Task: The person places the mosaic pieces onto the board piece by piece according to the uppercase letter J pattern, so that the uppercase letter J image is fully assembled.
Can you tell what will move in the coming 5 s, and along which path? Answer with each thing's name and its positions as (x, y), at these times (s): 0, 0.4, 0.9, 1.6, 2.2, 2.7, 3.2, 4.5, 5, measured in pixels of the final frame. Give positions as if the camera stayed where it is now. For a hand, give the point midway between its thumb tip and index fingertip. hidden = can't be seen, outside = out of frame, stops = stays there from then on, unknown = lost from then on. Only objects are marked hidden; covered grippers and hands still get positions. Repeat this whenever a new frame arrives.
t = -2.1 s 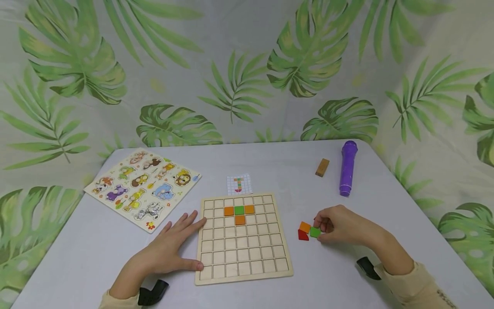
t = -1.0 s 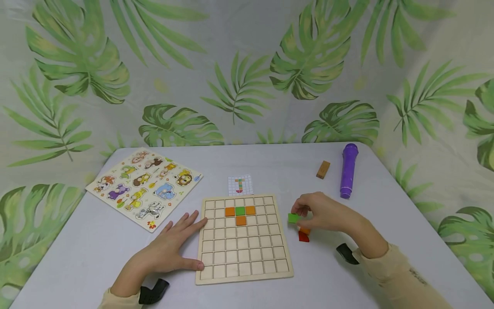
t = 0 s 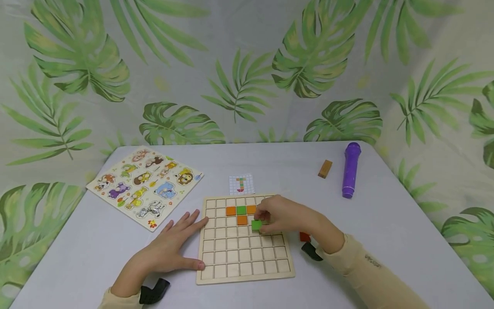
green square tile: (257, 225) (249, 229) (246, 230) stops
right hand: (262, 226) (254, 229) (250, 229) (247, 232) (247, 231) (248, 232) (248, 232) (267, 223) (289, 220)

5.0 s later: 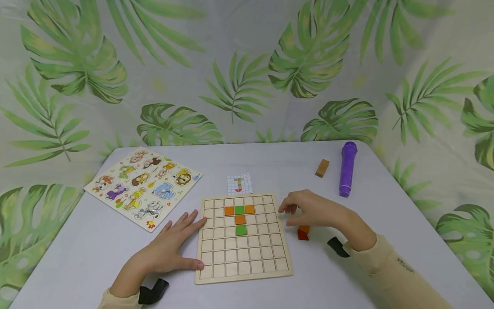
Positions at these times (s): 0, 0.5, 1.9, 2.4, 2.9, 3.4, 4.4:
orange square tile: (304, 228) (304, 228) (298, 221) (286, 217) (272, 218) (260, 222) (243, 236)
right hand: (286, 219) (304, 219) (302, 221) (291, 218) (277, 220) (265, 224) (248, 237)

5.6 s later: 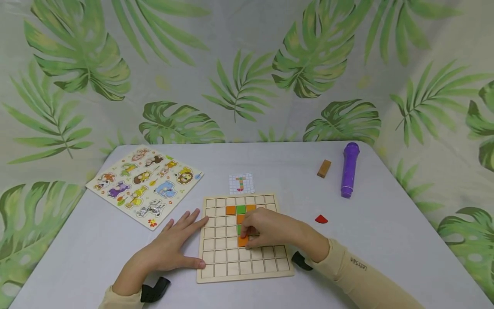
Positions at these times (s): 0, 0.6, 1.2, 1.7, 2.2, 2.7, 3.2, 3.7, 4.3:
red quarter-circle tile: (304, 237) (304, 237) (304, 237) (302, 237) (298, 237) (297, 237) (296, 238) (295, 237) (278, 236)
right hand: (248, 243) (265, 228) (305, 229) (306, 235) (301, 237) (298, 238) (297, 238) (298, 238) (282, 237)

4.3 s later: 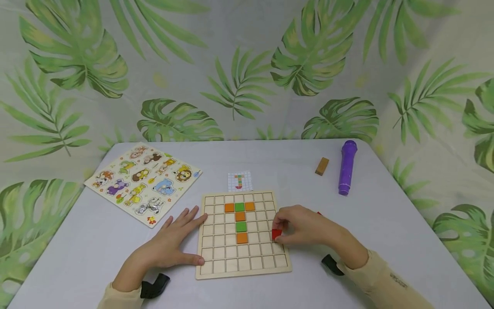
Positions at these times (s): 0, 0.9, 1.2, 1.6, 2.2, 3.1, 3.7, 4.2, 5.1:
red quarter-circle tile: (276, 233) (244, 249) stops
red quarter-circle tile: (319, 213) (319, 213) (319, 213) (319, 213) (319, 213) (319, 213) (318, 215) (316, 214) (308, 216)
right hand: (280, 235) (247, 249) (247, 249) (246, 250) (252, 244) (311, 214) (316, 215) (315, 216) (310, 219)

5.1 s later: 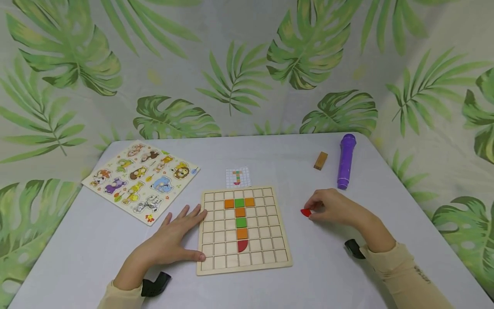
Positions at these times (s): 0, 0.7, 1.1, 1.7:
red quarter-circle tile: (306, 212) (263, 223) (241, 239) hidden
right hand: (309, 215) (270, 226) (247, 240) unknown

